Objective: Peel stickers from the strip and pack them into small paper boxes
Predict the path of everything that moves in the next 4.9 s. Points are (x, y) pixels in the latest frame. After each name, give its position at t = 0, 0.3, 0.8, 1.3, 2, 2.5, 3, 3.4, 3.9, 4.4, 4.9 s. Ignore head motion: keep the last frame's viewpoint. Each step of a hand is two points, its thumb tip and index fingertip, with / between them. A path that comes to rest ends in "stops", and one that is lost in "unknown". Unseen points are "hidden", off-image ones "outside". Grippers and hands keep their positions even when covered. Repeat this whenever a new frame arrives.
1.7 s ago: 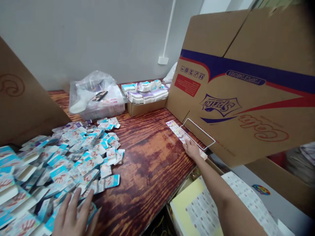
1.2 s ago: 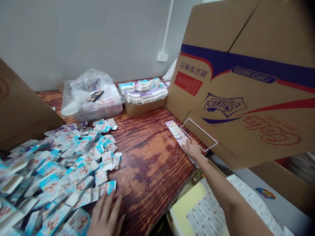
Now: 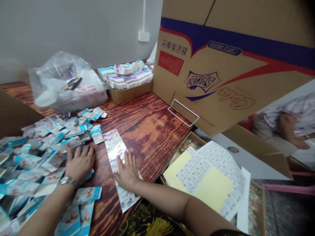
stack of colorful sticker strips: (119, 165) (120, 170) (120, 170) (120, 170) (120, 170) (120, 170) (118, 168) (106, 176) (106, 172) (112, 163) (112, 171)
pile of small blue, purple and white paper boxes: (44, 164) (51, 158) (6, 215) (6, 215) (6, 215) (6, 215) (6, 215) (6, 215) (15, 213) (40, 184) (37, 213)
handful of clear packets of colorful beads: hidden hidden hidden hidden (198, 141) (171, 134) (137, 146) (137, 147) (141, 141) stops
left hand: (94, 155)/(94, 147) (97, 156)/(97, 149) (127, 180)/(128, 169) (128, 186)/(126, 174) (127, 187)/(127, 174) (129, 184)/(129, 172) (136, 177)/(131, 165) (117, 190)/(117, 174) (118, 192)/(116, 177) (119, 173)/(120, 162) (119, 181)/(117, 176)
right hand: (113, 175)/(118, 156) (153, 146)/(153, 139) (183, 141)/(184, 140) (180, 146)/(183, 145) (195, 142)/(198, 140) (168, 140)/(169, 134) (140, 152)/(131, 143) (143, 156)/(130, 143) (95, 127)/(97, 116) (81, 113)/(85, 111) (45, 141)/(52, 135)

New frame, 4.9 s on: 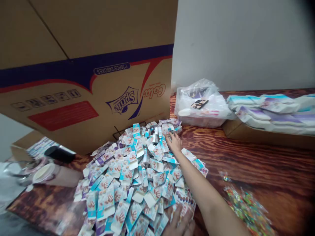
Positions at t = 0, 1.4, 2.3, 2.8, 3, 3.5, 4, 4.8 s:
stack of colorful sticker strips: (185, 197) (185, 197) (185, 197) (178, 209) (175, 212) (188, 214) (190, 218) (192, 224)
pile of small blue, purple and white paper boxes: (140, 174) (137, 172) (124, 180) (126, 180) (126, 180) (126, 180) (126, 175) (125, 178)
left hand: (191, 230)/(193, 221) outside/(96, 222) outside outside/(166, 231) outside/(166, 224) outside/(183, 215) outside/(191, 218) outside
right hand: (166, 135)/(169, 133) (125, 233)/(110, 235) (154, 224)/(148, 206) (187, 197)/(189, 186) (186, 197)/(187, 187) (188, 197)/(191, 183) (190, 166)/(188, 159) (189, 213)/(186, 196)

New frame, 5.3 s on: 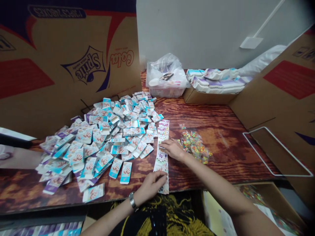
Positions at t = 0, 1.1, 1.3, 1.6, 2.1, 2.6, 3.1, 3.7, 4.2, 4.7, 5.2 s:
handful of clear packets of colorful beads: (194, 146) (194, 146) (194, 146) (193, 145) (201, 147) stops
colorful sticker strip: (162, 161) (159, 163) (161, 167) (188, 146) (181, 148) (182, 127) (174, 131) (169, 135) (159, 145) (155, 144) (154, 146)
small blue and white paper box: hidden hidden hidden hidden hidden (152, 132) (153, 132) (159, 134) (154, 145) (150, 147) (152, 148)
left hand: (168, 178)/(169, 177) (159, 163)/(161, 164) (160, 162)/(166, 167) (168, 170)/(168, 168) (162, 167)/(163, 165) (154, 155)/(154, 150) (156, 140)/(153, 131) (154, 142)/(154, 130) (149, 151)/(153, 138) (146, 153)/(153, 140) (149, 155)/(153, 141)
right hand: (162, 149)/(159, 146) (163, 170)/(158, 167) (162, 168)/(161, 160) (190, 145)/(191, 150) (183, 146)/(184, 148) (182, 126)/(183, 127) (173, 131)/(173, 131) (171, 137)/(170, 136) (165, 147)/(162, 146) (159, 150)/(156, 151) (159, 145)/(157, 143)

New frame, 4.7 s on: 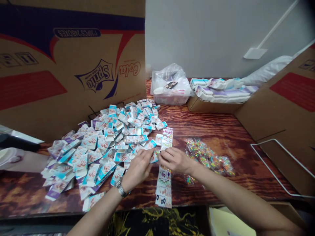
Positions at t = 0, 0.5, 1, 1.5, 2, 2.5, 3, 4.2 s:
small blue and white paper box: (154, 156) (155, 157) (155, 158) (157, 159) (158, 162) (155, 162) (154, 161) (192, 128)
left hand: (149, 163)/(157, 149) (152, 164)/(157, 150) (151, 165)/(155, 152) (153, 166)/(155, 152) (155, 170)/(159, 160) (152, 167)/(157, 157) (152, 167)/(155, 153) (166, 162)/(169, 152)
right hand: (162, 159)/(160, 160) (162, 155)/(161, 153) (161, 161)/(157, 158) (160, 166)/(155, 162) (162, 166)/(157, 169) (160, 162)/(156, 157) (158, 162)/(153, 159) (171, 144)/(169, 138)

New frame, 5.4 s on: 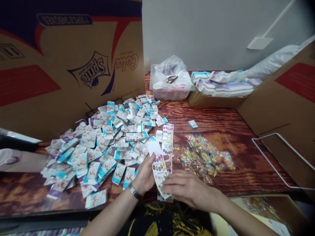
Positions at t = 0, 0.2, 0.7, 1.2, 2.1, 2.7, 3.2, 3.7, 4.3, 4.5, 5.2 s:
colorful sticker strip: (159, 170) (161, 164) (160, 180) (163, 174) (156, 167) (159, 162) (165, 166) (164, 169) (164, 161) (182, 150) (176, 148)
left hand: (157, 152)/(162, 152) (157, 155)/(164, 155) (153, 151)/(165, 151) (168, 168)/(168, 163) (151, 146)/(157, 146) (164, 165)/(164, 160) (159, 166)/(163, 166) (163, 164)/(163, 164) (161, 165)/(157, 162) (153, 165)/(153, 163) (145, 171)/(148, 160)
right hand: (171, 195)/(161, 192) (174, 174)/(165, 172) (158, 169)/(158, 158) (163, 147)/(164, 149) (171, 179)/(162, 177) (166, 170)/(159, 163) (165, 170)/(162, 164) (165, 174)/(161, 170) (167, 160)/(166, 160) (180, 148)/(181, 151) (176, 148)/(175, 144)

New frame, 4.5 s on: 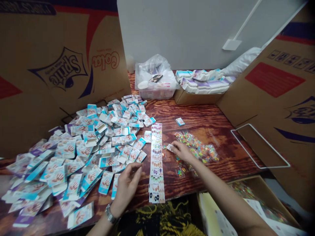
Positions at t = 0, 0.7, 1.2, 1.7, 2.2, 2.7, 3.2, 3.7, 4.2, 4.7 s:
colorful sticker strip: (171, 148) (165, 147) (150, 173) (147, 170) hidden hidden hidden hidden hidden hidden
small blue and white paper box: (141, 157) (139, 158) (141, 174) (140, 173) (145, 178) (144, 173) (145, 168) stops
left hand: (141, 169)/(141, 166) (134, 175)/(137, 163) (137, 163)/(134, 165) (140, 165)/(139, 166) (147, 185)/(148, 169) (143, 179)/(144, 164) (142, 175)/(144, 160) (143, 175)/(149, 164) (143, 173)/(143, 158) (142, 171)/(141, 156)
right hand: (169, 146)/(170, 149) (164, 147)/(164, 143) (153, 175)/(148, 175) (152, 176)/(146, 176) (153, 170)/(149, 171) (153, 176)/(147, 177) (151, 173)/(145, 170) (151, 168)/(149, 164) (149, 166)/(146, 165) (150, 168)/(143, 165)

